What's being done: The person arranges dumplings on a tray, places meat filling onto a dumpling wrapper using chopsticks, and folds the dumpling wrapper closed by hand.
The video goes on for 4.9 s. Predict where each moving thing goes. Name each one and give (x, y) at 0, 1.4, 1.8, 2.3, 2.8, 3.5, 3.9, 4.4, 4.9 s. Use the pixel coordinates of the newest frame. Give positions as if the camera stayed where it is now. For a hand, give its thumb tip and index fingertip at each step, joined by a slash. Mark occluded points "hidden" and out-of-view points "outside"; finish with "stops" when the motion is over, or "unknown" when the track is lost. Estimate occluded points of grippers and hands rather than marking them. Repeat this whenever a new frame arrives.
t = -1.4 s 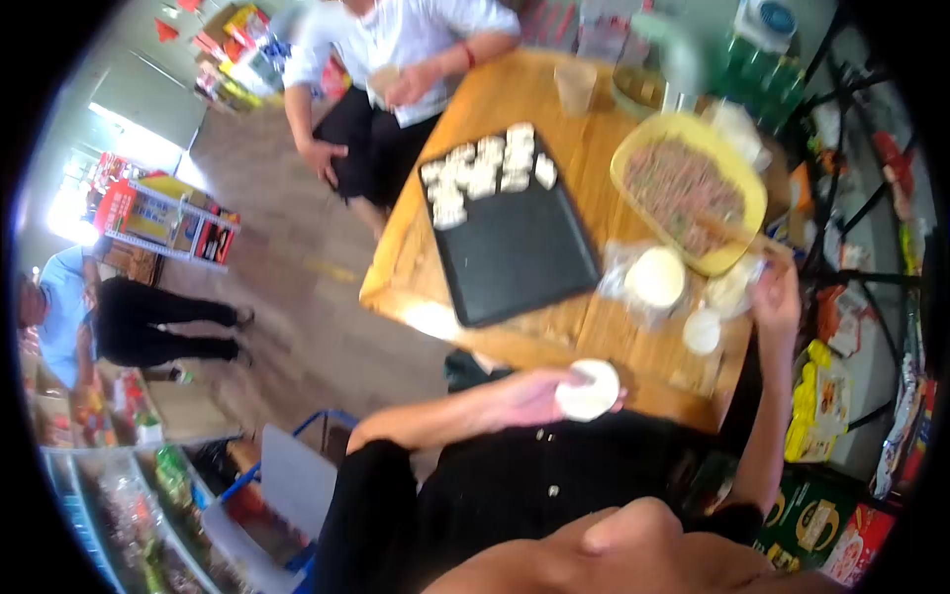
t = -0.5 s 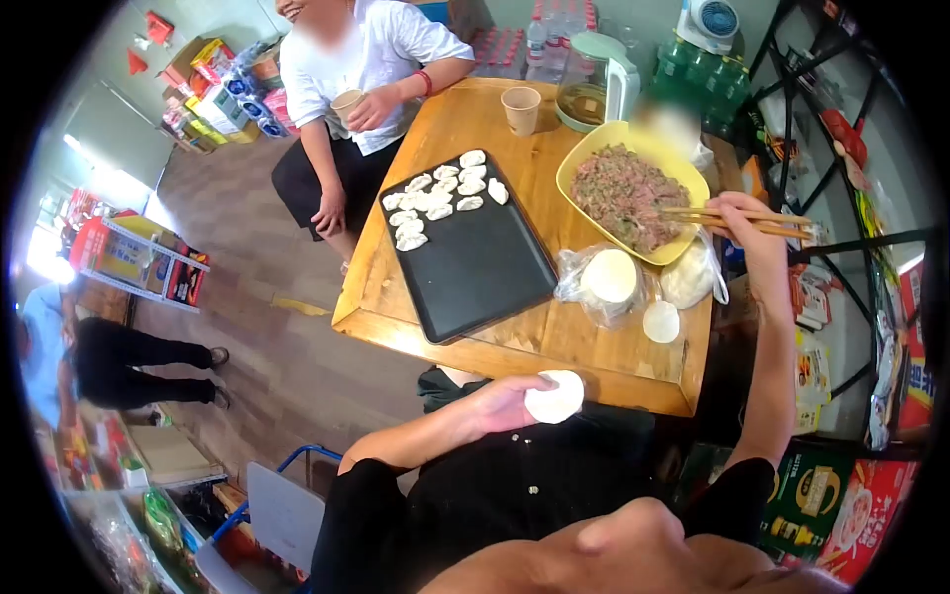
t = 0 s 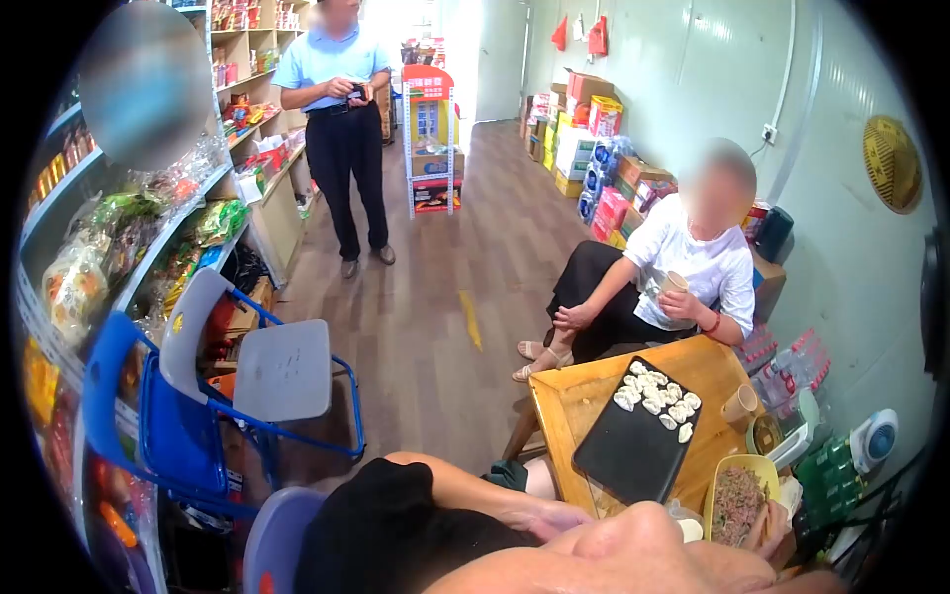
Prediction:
round white dumpling wrapper: hidden (574, 536) (575, 545) (577, 543) (610, 552) (615, 557) (647, 539) (684, 515) (662, 517)
pair of wooden chopsticks: (763, 527) (769, 540) (765, 537) (782, 542) (754, 542) (766, 543) (759, 538) (752, 563) (711, 565)
left hand: (598, 537)/(610, 543) (581, 528)/(588, 540) (582, 537)/(589, 548) (582, 536)/(588, 545) (612, 536)/(615, 551) (619, 539)/(621, 554) unknown
right hand: (757, 515)/(762, 508) (768, 520)/(767, 518) (775, 530)/(772, 526) (784, 528)/(783, 525) (758, 535)/(758, 531) (770, 533)/(768, 530) (765, 528)/(763, 524) (761, 563)/(761, 556) (717, 566)/(716, 562)

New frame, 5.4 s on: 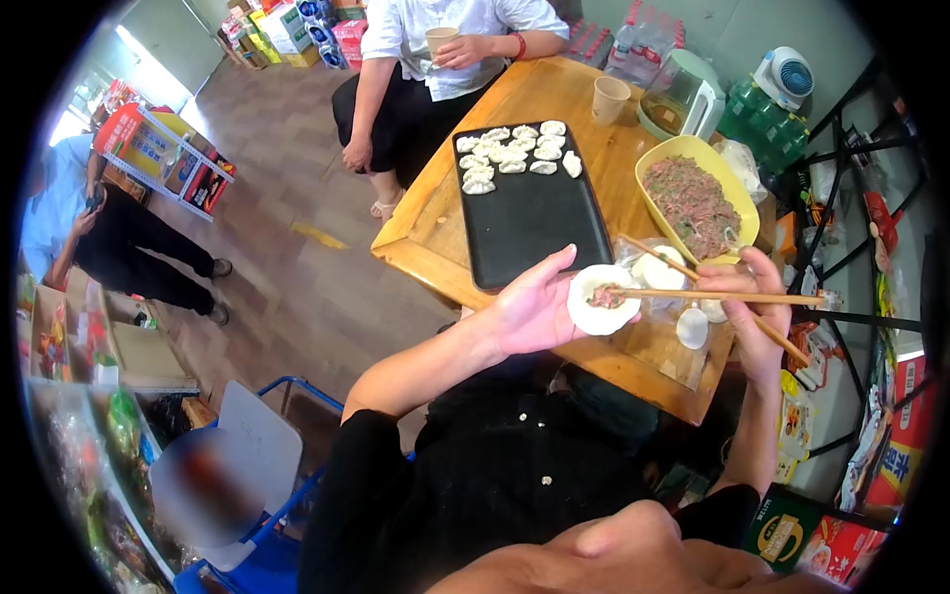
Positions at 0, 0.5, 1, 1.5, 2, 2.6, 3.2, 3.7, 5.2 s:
round white dumpling wrapper: (603, 298) (601, 293) (596, 302) (588, 304) (586, 302) (604, 313) (602, 322) (610, 336) (647, 311)
pair of wooden chopsticks: (715, 298) (715, 289) (698, 297) (684, 293) (700, 277) (757, 257) (749, 254) (737, 247) (737, 247)
left hand: (570, 244)/(624, 274) (567, 241)/(621, 266) (582, 282)/(614, 281) (577, 292)/(608, 280) (570, 287)/(610, 290) (589, 286)/(624, 294) (589, 296)/(627, 305) (610, 338)/(625, 302) (627, 137)/(620, 131)
right hand: (723, 298)/(736, 244) (721, 292)/(719, 260) (693, 303)/(687, 284) (680, 298)/(673, 286) (706, 274)/(704, 273) (750, 239)/(745, 238) (727, 282)/(737, 261) (650, 306)/(590, 299) (679, 293)/(628, 289)

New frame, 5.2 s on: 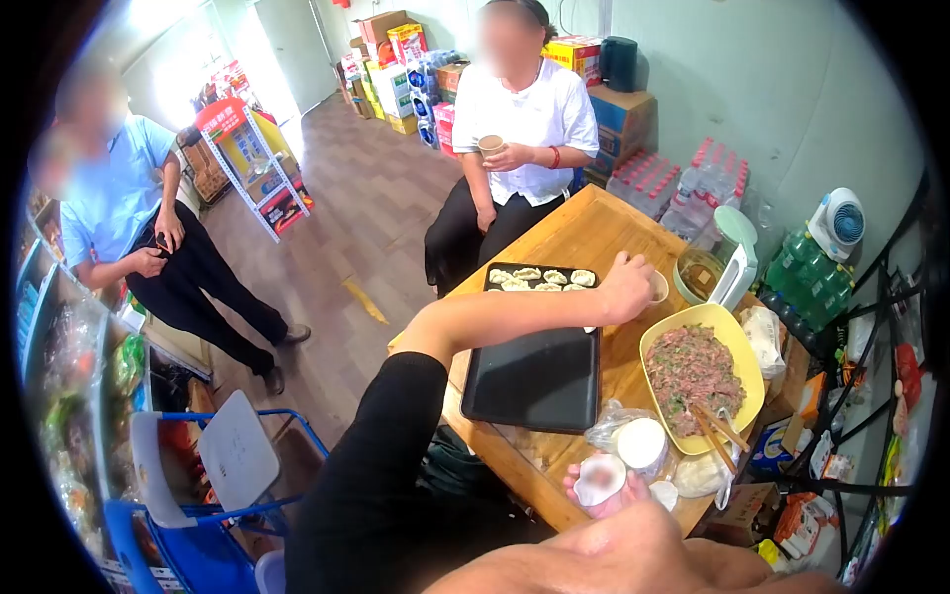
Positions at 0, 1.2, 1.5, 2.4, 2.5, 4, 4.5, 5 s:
round white dumpling wrapper: (600, 480) (613, 459) (592, 483) (595, 468) (597, 465) (627, 459) (619, 480) (592, 481)
left hand: (646, 301)/(642, 293) (652, 318)/(660, 312) (574, 456)/(611, 462) (541, 468)/(572, 473) (541, 472)/(571, 476) (663, 379)/(676, 355) (579, 510)/(615, 489) (560, 495)/(582, 524)
right hand: (636, 471)/(589, 455) (653, 443)/(608, 429) (629, 473)/(596, 451) (630, 463)/(597, 439) (633, 457)/(600, 434) (682, 452)/(631, 427) (670, 468)/(628, 436) (652, 470)/(594, 449)

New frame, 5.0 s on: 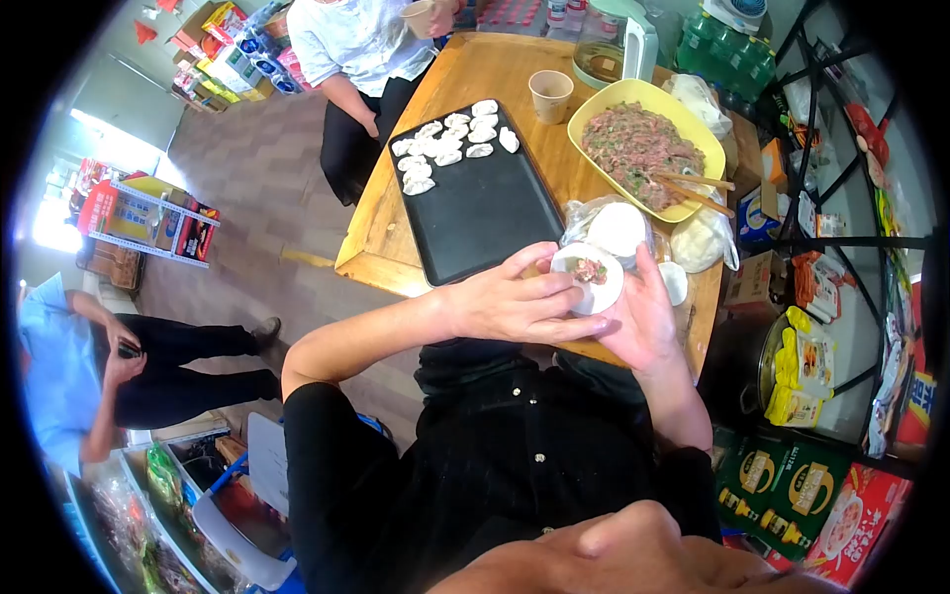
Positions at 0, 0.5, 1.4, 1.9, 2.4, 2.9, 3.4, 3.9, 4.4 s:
round white dumpling wrapper: (588, 278) (579, 291) (594, 295) (594, 302) (567, 304) (546, 302) (510, 312) (511, 303) (496, 301)
left hand: (564, 308)/(602, 326) (570, 334)/(606, 341) (575, 296)/(569, 234) (577, 305)/(584, 259) (563, 304)/(542, 237) (539, 305)/(507, 238) (537, 336)/(484, 228) (517, 317)/(486, 239) (519, 303)/(505, 236)
right hand: (644, 241)/(572, 244) (636, 257)/(566, 257) (595, 296)/(572, 275) (621, 315)/(591, 276) (597, 304)/(580, 273) (561, 302)/(551, 293) (530, 313)/(521, 296) (549, 318)/(555, 275) (552, 309)/(560, 268)

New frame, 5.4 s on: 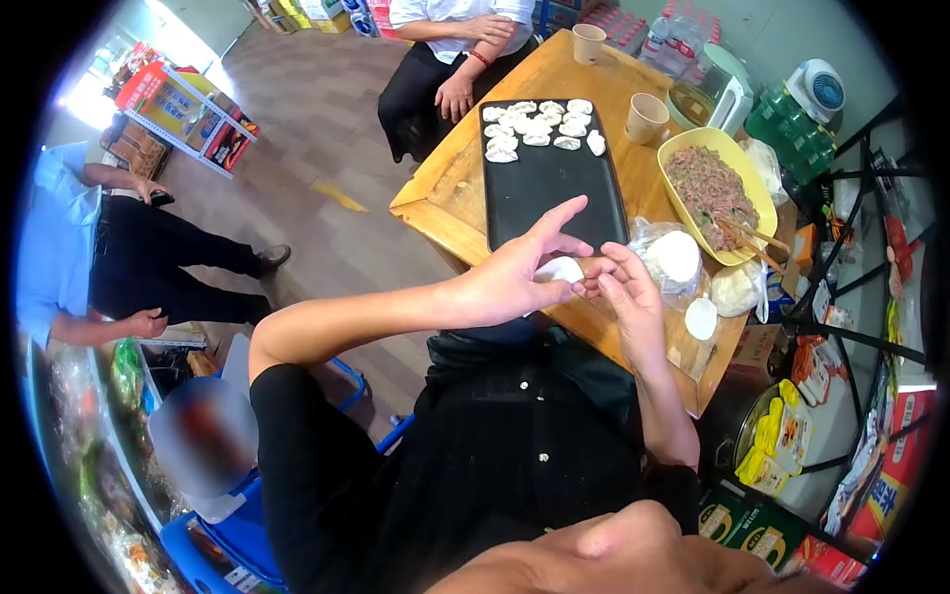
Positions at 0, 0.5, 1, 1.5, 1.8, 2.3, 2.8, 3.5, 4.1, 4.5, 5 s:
left hand: (566, 291)/(582, 202) (577, 286)/(592, 202) (574, 279)/(588, 212) (574, 277)/(595, 209) (575, 275)/(596, 213) (578, 274)/(585, 205) (579, 265)/(570, 213) (576, 274)/(572, 214) (573, 275)/(566, 211) (572, 275)/(568, 215) (562, 274)/(553, 214)
right hand: (604, 275)/(601, 244) (598, 281)/(616, 241) (582, 289)/(611, 252) (583, 291)/(615, 256) (578, 292)/(611, 256) (585, 284)/(617, 251) (580, 283)/(609, 257) (587, 282)/(617, 252) (582, 280)/(613, 248) (580, 281)/(615, 239) (574, 282)/(608, 239)

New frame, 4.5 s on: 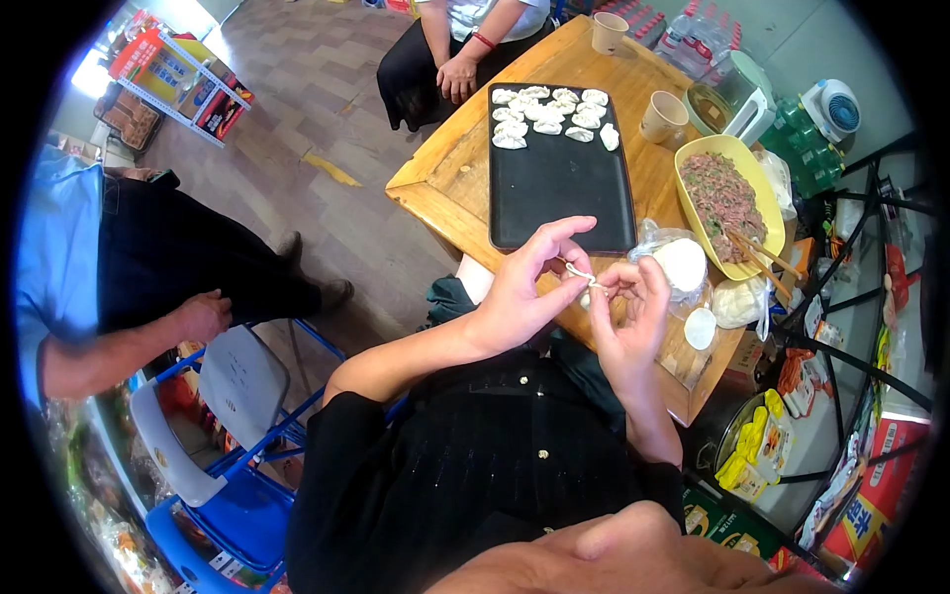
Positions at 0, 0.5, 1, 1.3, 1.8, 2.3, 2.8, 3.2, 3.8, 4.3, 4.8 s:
round white dumpling wrapper: (583, 284) (577, 287) (578, 290) (574, 299) (576, 285) (572, 281) (576, 271) (576, 278) (547, 199) (534, 169) (533, 158)
left hand: (585, 285)/(587, 220) (574, 282)/(571, 218) (572, 286)/(572, 227) (570, 289)/(565, 223) (568, 286)/(563, 220) (560, 278)/(572, 224) (569, 275)/(588, 252) (577, 274)/(592, 233) (550, 200)/(559, 181) (529, 170)/(541, 152) (523, 161)/(547, 129)
right hand: (591, 291)/(635, 252) (585, 290)/(627, 251) (583, 288)/(623, 251) (580, 297)/(617, 262) (583, 290)/(603, 259) (582, 285)/(596, 247) (584, 275)/(592, 243) (589, 278)/(614, 233) (648, 295)/(660, 266) (656, 280)/(658, 260) (655, 282)/(657, 264)

